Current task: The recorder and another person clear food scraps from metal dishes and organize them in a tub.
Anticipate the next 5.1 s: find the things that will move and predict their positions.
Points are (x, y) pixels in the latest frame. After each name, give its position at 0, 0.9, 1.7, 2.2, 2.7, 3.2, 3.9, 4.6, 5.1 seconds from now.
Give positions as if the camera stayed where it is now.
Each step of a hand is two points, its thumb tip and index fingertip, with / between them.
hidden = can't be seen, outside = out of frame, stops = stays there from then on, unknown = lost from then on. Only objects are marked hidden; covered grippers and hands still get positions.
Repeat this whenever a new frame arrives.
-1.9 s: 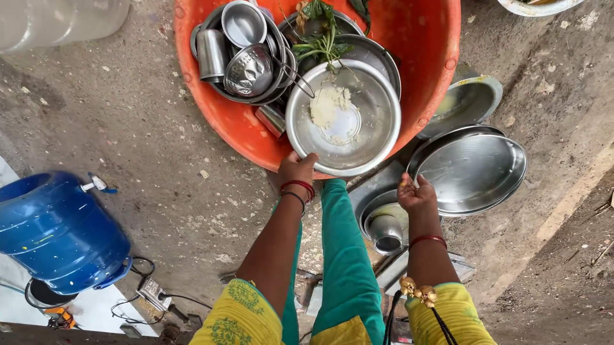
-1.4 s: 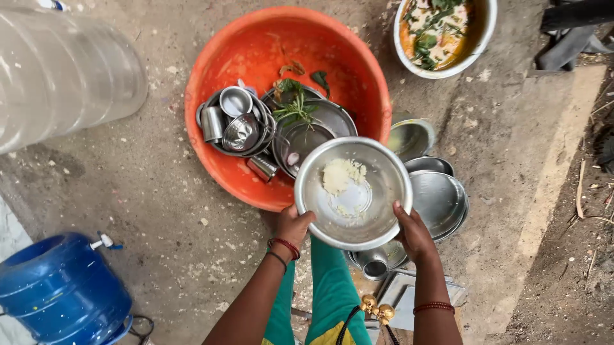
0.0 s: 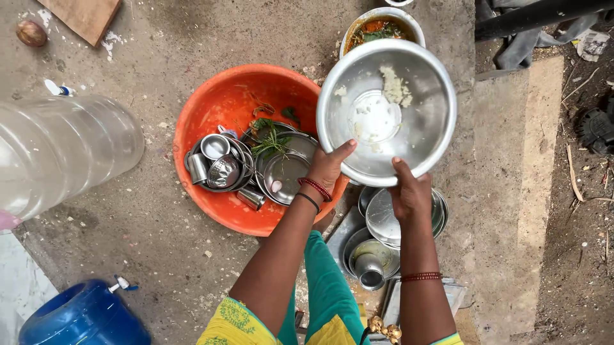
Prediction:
large steel bowl: (386, 112) (359, 232) (367, 227) (388, 203) (427, 129) outside (377, 184) (384, 202) (384, 202)
left hand: (353, 142)/(348, 131) (298, 241)/(303, 236) (306, 243)/(310, 235) (328, 213)/(329, 211) (379, 145)/(370, 117) (433, 52)/outside (368, 181)/(352, 164) (260, 199)/(263, 197) (227, 195)/(224, 191)
right hand: (394, 162)/(405, 154) (303, 275)/(308, 253) (326, 288)/(333, 259) (350, 253)/(354, 246) (431, 130)/(451, 94) (414, 61)/(414, 51) (394, 205)/(395, 204) (343, 194)/(349, 195) (239, 152)/(242, 144)

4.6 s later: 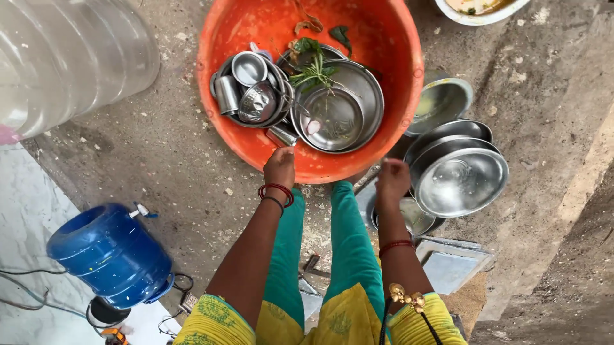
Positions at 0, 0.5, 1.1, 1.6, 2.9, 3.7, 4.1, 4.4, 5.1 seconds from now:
small steel bowl with yellow residue: (256, 103) (256, 103) (264, 126) (276, 143) outside outside outside outside outside
steel pot with handles: (248, 89) (255, 103) (255, 100) (274, 107) (316, 104) stops
small steel cup: (248, 68) (248, 68) (257, 82) (285, 98) hidden (323, 86) stops
steel tumbler: (226, 94) (226, 94) (233, 103) (255, 107) (301, 93) stops
tea strainer with wire handle: hidden hidden (290, 108) hidden (325, 108) stops
left hand: (292, 152)/(295, 150) (252, 138)/(249, 132) (251, 129)/(253, 127) (254, 133)/(256, 131) (378, 42)/outside outside outside outside outside
right hand: (386, 160)/(392, 161) (276, 92)/(279, 83) (269, 140)/(264, 127) (281, 163)/(272, 158) (485, 10)/(480, 11) (446, 2)/outside outside outside outside

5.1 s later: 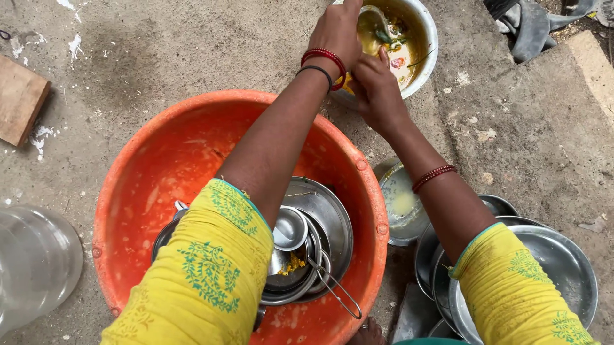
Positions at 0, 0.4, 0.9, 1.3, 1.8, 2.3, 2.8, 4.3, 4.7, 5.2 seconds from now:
small steel bowl with yellow residue: (369, 29) (379, 42) (398, 41) (398, 51) (346, 30) (344, 42) (360, 26) (360, 131) (410, 187) (387, 200)
steel tumbler: (275, 262) (275, 262) (275, 262) (275, 262) (275, 262) (275, 262) (275, 262) (275, 262) (275, 262) (266, 249)
left hand: (352, 27)/outside (372, 31)/(378, 17) (379, 33)/(394, 20) (376, 34)/(390, 21) (321, 27)/outside (322, 34)/(327, 12) (338, 22)/outside (351, 114)/(346, 103) (413, 184)/(412, 174) (284, 257)/(268, 208)
right hand: (355, 77)/(356, 75) (391, 73)/(377, 47) (378, 97)/(379, 97) (398, 37)/(391, 47) (356, 72)/(355, 84) (373, 51)/(372, 50) (357, 71)/(347, 54) (398, 95)/(401, 90) (407, 105)/(411, 98) (306, 263)/(301, 241)

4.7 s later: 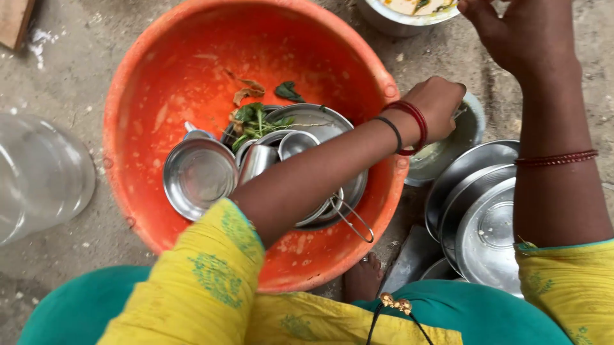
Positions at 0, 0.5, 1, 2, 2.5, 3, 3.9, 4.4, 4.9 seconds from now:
small steel bowl with yellow residue: (451, 117) (415, 125) stops
small steel cup: (298, 148) (311, 151) (342, 138) hidden hidden hidden (427, 143) stops
steel tumbler: (257, 163) (276, 170) (274, 169) (437, 108) (458, 140) stops
tall steel tumbler with yellow residue: hidden (274, 185) (274, 185) (274, 185) (287, 188) (290, 176) (331, 153) (309, 77) (300, 45)
left hand: (447, 120)/(449, 108) (293, 183)/(280, 129) (278, 203)/(280, 148) (443, 151)/(420, 72) (297, 174)/(308, 173) (281, 198)/(314, 152) (324, 186)/(322, 150) (313, 137)/(308, 81) (330, 116)/(326, 40)
right hand: (469, 13)/(476, 2) (317, 190)/(314, 167) (360, 109)/(365, 125) (468, 129)/(473, 120) (458, 129)/(469, 126) (342, 164)/(335, 137) (362, 143)/(350, 129) (381, 116)/(377, 138) outside

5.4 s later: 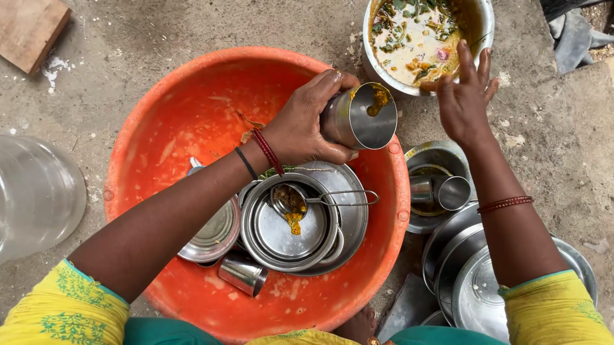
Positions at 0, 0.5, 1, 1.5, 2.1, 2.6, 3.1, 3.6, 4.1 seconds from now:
tall steel tumbler with yellow residue: (362, 117) (360, 141) (366, 146) (402, 53) (407, 109) (468, 147) (470, 160) (469, 158) (412, 159)
left hand: (354, 157)/(358, 92) (349, 174)/(370, 133) (360, 157)/(388, 141) (401, 79)/(407, 40) (399, 146)/(403, 70) (446, 164)/(474, 89) (441, 93)/(423, 99) (227, 76)/(197, 54) (288, 150)/(312, 84)
right hand: (439, 79)/(425, 88) (387, 181)/(383, 159) (384, 189)/(375, 169) (429, 85)/(447, 55) (444, 82)/(449, 75) (506, 139)/(511, 143) (508, 153)/(515, 161) (515, 149)/(520, 162) (463, 143)/(469, 156)

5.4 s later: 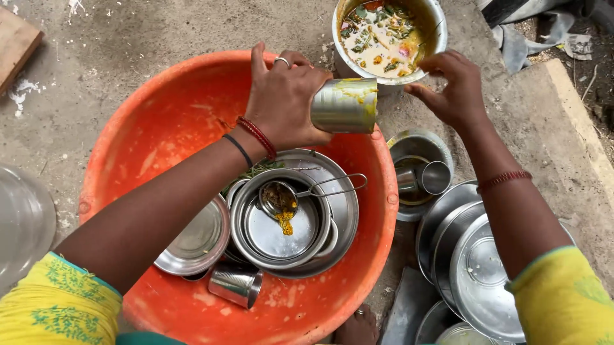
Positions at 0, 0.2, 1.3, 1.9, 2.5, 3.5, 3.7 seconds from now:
steel pot with handles: (281, 218) (281, 218) (281, 218) (281, 218) (300, 181) (313, 74) (328, 72)
tall steel tumbler with yellow residue: (344, 105) (343, 103) (445, 156) (439, 144) (431, 128) stops
tea strainer with wire handle: (287, 196) (287, 196) (287, 196) (287, 196) (378, 125) (452, 10) (444, 20)
left hand: (330, 134)/(328, 83) (330, 128)/(328, 73) (240, 135)/(239, 114) (260, 159)/(254, 143) (280, 163)/(269, 160) (274, 63)/(285, 74) (284, 62)/(297, 71)
right hand: (403, 86)/(422, 74) (402, 85)/(393, 67) (468, 143)/(472, 143) (357, 178)/(360, 150) (444, 171)/(448, 164) (456, 72)/(469, 70) (482, 65)/(476, 69)

